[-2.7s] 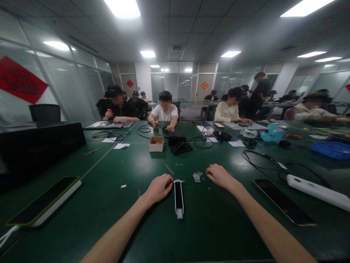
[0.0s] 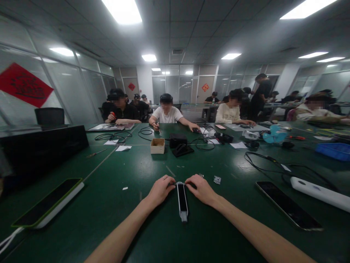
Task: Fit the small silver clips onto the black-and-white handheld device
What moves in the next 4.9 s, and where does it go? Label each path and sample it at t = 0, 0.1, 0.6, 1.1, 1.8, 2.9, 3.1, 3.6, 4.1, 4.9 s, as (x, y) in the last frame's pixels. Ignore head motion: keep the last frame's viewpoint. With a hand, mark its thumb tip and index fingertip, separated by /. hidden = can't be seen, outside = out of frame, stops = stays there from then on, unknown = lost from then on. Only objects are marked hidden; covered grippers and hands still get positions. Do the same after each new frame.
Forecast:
right hand: (188, 185)/(185, 184) (188, 185)/(185, 185) (188, 185)/(185, 184) (188, 185)/(185, 184) (205, 174)/(203, 173) (201, 176)/(200, 176) (197, 179)/(195, 180) (194, 182)/(192, 183) (187, 186)/(186, 185) (184, 187)/(184, 187)

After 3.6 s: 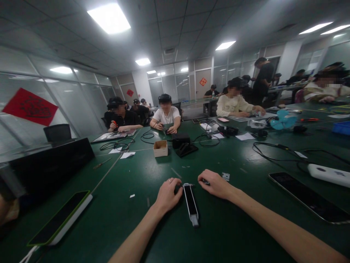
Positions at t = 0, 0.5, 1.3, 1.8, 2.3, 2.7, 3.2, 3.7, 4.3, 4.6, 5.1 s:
right hand: (201, 183)/(199, 183) (193, 188)/(192, 187) (191, 189)/(190, 189) (196, 187)/(194, 186) (195, 185)/(194, 186) (204, 175)/(202, 174) (210, 174)/(209, 175) (211, 172)/(211, 173) (212, 175)/(213, 177) stops

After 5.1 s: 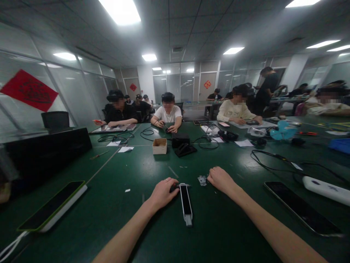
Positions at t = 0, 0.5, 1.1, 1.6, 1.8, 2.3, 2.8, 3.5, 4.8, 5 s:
right hand: (209, 175)/(211, 178) (198, 177)/(197, 180) (186, 187)/(185, 189) (192, 186)/(190, 186) (191, 186)/(189, 186) (191, 186)/(190, 186) (191, 186)/(189, 186) (192, 185)/(190, 185) (216, 195)/(217, 195) (212, 195)/(211, 194)

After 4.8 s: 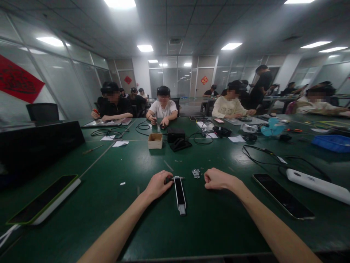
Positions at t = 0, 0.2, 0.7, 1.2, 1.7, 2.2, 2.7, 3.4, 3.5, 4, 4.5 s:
left hand: (172, 182)/(173, 178) (172, 182)/(173, 177) (175, 184)/(179, 183) (178, 183)/(180, 181) (173, 181)/(175, 179) (168, 181)/(169, 180) (171, 180)/(172, 180) (171, 179)/(171, 179) (171, 179)/(171, 179) (171, 180)/(171, 180) (177, 185)/(179, 183)
right hand: (208, 186)/(209, 187) (204, 187)/(203, 186) (179, 184)/(180, 183) (179, 182)/(182, 181) (179, 180)/(181, 180) (185, 179)/(183, 179) (185, 179)/(183, 178) (202, 174)/(202, 174) (203, 173)/(203, 175) (197, 170)/(197, 171) (181, 183)/(179, 182)

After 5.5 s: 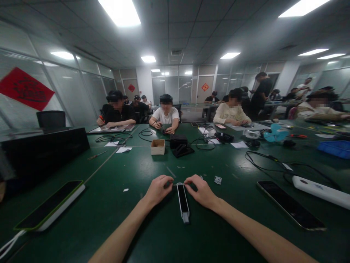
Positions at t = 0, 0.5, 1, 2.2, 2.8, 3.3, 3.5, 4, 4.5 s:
small silver metal clip: hidden hidden hidden (199, 180) (198, 180) (182, 189) (179, 188) (169, 185) (170, 187)
left hand: (171, 185)/(174, 182) (173, 187)/(175, 186) (174, 186)/(177, 185) (175, 189)/(176, 181) (175, 187)/(175, 181) (184, 196)/(182, 195) (178, 186)/(177, 192) (167, 180)/(169, 180) (168, 182)/(170, 183)
right hand: (187, 185)/(185, 184) (188, 185)/(186, 185) (188, 185)/(186, 185) (202, 177)/(199, 179) (199, 176)/(199, 178) (187, 188)/(183, 190) (184, 192)/(180, 189) (191, 183)/(188, 183) (188, 185)/(187, 187)

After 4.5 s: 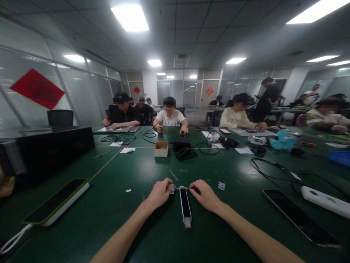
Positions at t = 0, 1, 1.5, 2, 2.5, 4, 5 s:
small silver metal clip: (221, 186) (221, 186) (221, 186) (221, 186) (222, 181) (191, 194) (192, 193)
left hand: (171, 185)/(173, 186) (175, 190)/(176, 189) stops
right hand: (191, 189)/(190, 191) (191, 191)/(190, 193) (191, 191)/(189, 192) (197, 184)/(196, 184) (219, 185)/(220, 181) (189, 190)/(185, 188) (209, 181)/(205, 180)

